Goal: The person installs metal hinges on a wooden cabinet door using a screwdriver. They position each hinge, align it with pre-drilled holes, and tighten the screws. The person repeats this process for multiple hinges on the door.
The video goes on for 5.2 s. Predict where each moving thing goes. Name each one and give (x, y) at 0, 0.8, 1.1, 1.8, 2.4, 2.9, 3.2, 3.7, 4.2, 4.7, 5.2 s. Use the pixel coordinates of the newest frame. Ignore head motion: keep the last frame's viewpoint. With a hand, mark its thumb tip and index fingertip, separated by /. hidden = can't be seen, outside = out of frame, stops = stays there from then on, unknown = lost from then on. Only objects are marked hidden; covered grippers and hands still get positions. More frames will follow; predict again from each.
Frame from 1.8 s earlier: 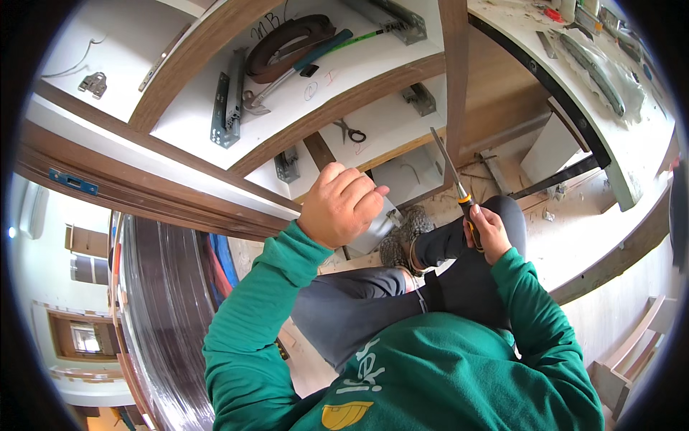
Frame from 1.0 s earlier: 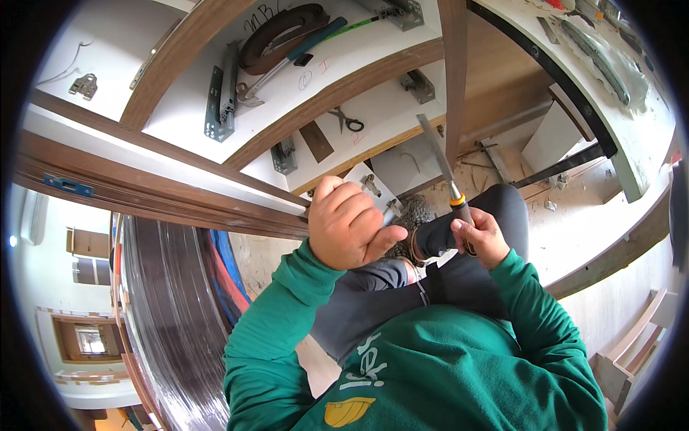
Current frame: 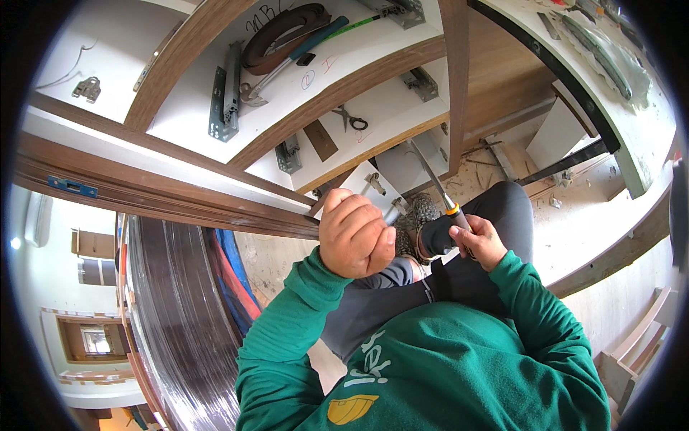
chisel with black and orange handle: (446, 199) (443, 202) (452, 194) (447, 195) (449, 194) (444, 204) (427, 207) (439, 206) (433, 213) (442, 213) (436, 216)
left hand: (390, 231)/(379, 230) (382, 225)/(373, 231) (292, 269)/(297, 261) (304, 275)/(307, 269) (498, 310)/(485, 297) (506, 417)/(507, 393) (567, 395)/(570, 363) (512, 398)/(514, 361) (557, 428)/(549, 378) (264, 230)/(259, 258) (316, 324)/(316, 316)
right hand: (451, 229)/(458, 238) (449, 231)/(452, 236) (455, 222)/(460, 235) (452, 224)/(457, 234) (451, 227)/(456, 234) (447, 231)/(455, 236) (438, 236)/(443, 237) (444, 235)/(450, 238) (443, 235)/(450, 237) (449, 239)/(455, 244) (448, 242)/(453, 244)

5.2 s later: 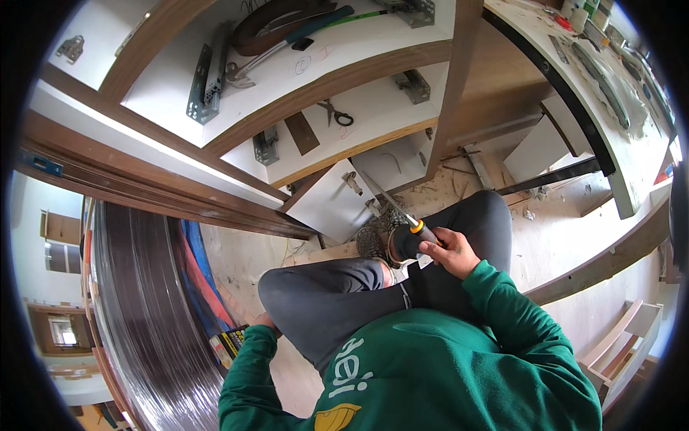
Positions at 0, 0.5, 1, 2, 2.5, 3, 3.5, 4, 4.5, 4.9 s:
chisel with black and orange handle: (409, 219) (403, 229) (398, 231) (431, 195) (383, 107) (346, 48) (339, 53) (339, 49) (336, 49) (330, 53)
left hand: (279, 323)/(279, 315) (275, 252)/(274, 239) (353, 204)/(350, 212) (354, 256)/(352, 244) (357, 248)/(352, 245) (350, 195)/(357, 206) (294, 70)/(341, 70) (301, 66)/(343, 70) (299, 67)/(337, 71) (299, 68)/(333, 73)
right hand: (421, 246)/(425, 248) (416, 258)/(426, 245) (416, 256)/(428, 239) (427, 230)/(432, 223) (406, 135)/(395, 107) (391, 43)/(374, 18) (388, 32)/(366, 16) (376, 33)/(363, 14) (370, 36)/(354, 16) (367, 39)/(355, 19)

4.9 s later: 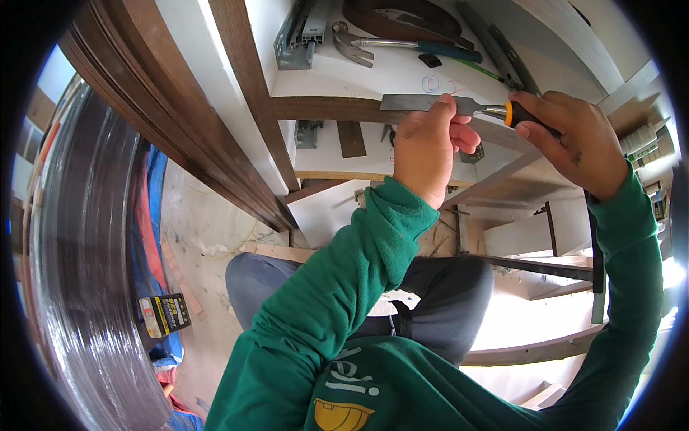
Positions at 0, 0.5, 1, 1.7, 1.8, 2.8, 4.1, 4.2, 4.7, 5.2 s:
chisel with black and orange handle: (484, 108) (490, 112) (474, 110) (475, 109) (467, 107) (483, 109) (469, 105) (466, 102) (480, 107) (468, 105)
left hand: (448, 96)/(469, 122) (446, 96)/(464, 122) (436, 94)/(456, 116) (430, 94)/(447, 118) (419, 93)/(439, 117) (440, 96)/(459, 119) (431, 91)/(450, 114) (426, 89)/(445, 112) (437, 95)/(456, 116) (428, 91)/(446, 113)
right hand: (529, 129)/(523, 99) (526, 130)/(519, 99) (520, 129)/(515, 105) (510, 127)/(502, 96) (502, 125)/(493, 94) (524, 127)/(518, 95) (518, 124)/(512, 95) (517, 124)/(512, 99) (521, 122)/(517, 92) (516, 123)/(510, 93)

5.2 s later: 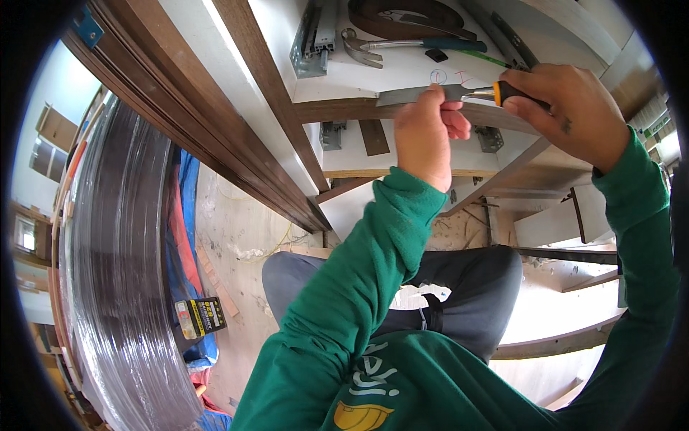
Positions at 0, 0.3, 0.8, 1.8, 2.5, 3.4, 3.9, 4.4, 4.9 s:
chisel with black and orange handle: (474, 93) (466, 94) (464, 91) (452, 92) (530, 114) (547, 164) (538, 172) (535, 175) (538, 184)
left hand: (434, 84)/(455, 103) (430, 85)/(451, 103) (425, 83)/(448, 105) (413, 82)/(433, 102) (382, 144)/(379, 137) (372, 115)/(374, 87) (380, 122)/(383, 94) (345, 133)/(339, 116) (394, 168)/(408, 168)
right hand: (520, 104)/(512, 77) (516, 104)/(506, 75) (511, 101)/(502, 73) (501, 106)/(496, 82) (567, 135)/(565, 110) (587, 190)/(584, 159) (577, 199)/(577, 167) (577, 199)/(577, 172) (580, 211)/(582, 178)

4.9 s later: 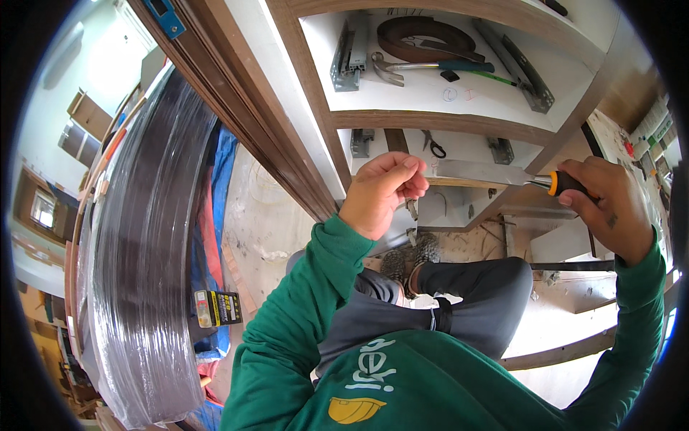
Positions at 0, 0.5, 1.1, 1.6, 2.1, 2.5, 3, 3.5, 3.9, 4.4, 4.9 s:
chisel with black and orange handle: (531, 179) (515, 177) (517, 165) (508, 131) (474, 111) (470, 103) (472, 100) (465, 100) (469, 101) (456, 101) (451, 104)
left hand: (410, 166)/(423, 169) (396, 153)/(426, 168) (382, 128)/(375, 146) (415, 182)/(413, 181) (423, 101)/(457, 127) (427, 100)/(455, 119) (430, 100)/(455, 116) (426, 98)/(448, 114) (427, 99)/(448, 115) (416, 99)/(438, 114) (409, 106)/(431, 122)
right hand: (570, 199)/(571, 172) (558, 196)/(558, 168) (554, 183)/(553, 155) (541, 143)/(546, 130) (522, 117)/(495, 95) (511, 106)/(487, 87) (508, 105)/(485, 87) (505, 103)/(482, 86) (502, 104)/(478, 88) (499, 102)/(472, 85) (491, 107)/(463, 89)

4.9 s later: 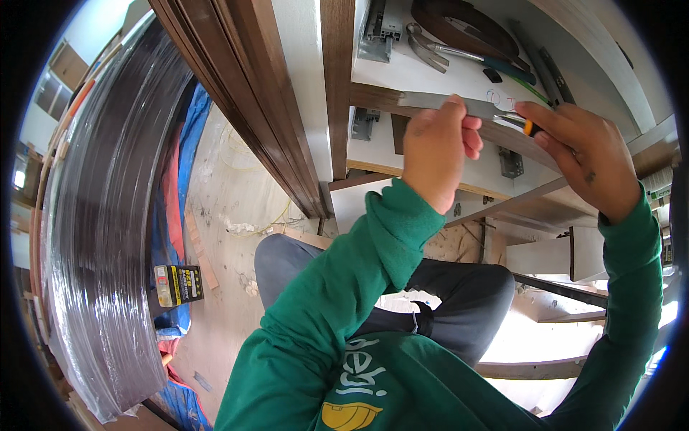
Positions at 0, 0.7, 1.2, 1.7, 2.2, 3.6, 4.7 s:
chisel with black and orange handle: (505, 115) (509, 114) (518, 112) (502, 106) (501, 106) (501, 104) (477, 93)
left hand: (452, 100)/(471, 126) (462, 97)/(482, 124) (465, 94)/(484, 119) (454, 90)/(473, 114) (451, 87)/(469, 113) (452, 89)/(471, 114) (425, 78)/(446, 102)
right hand: (547, 136)/(524, 105) (555, 135)/(534, 105) (554, 130)/(536, 104) (550, 126)/(527, 97) (544, 124)/(523, 95) (548, 125)/(527, 99) (524, 111)/(504, 87)

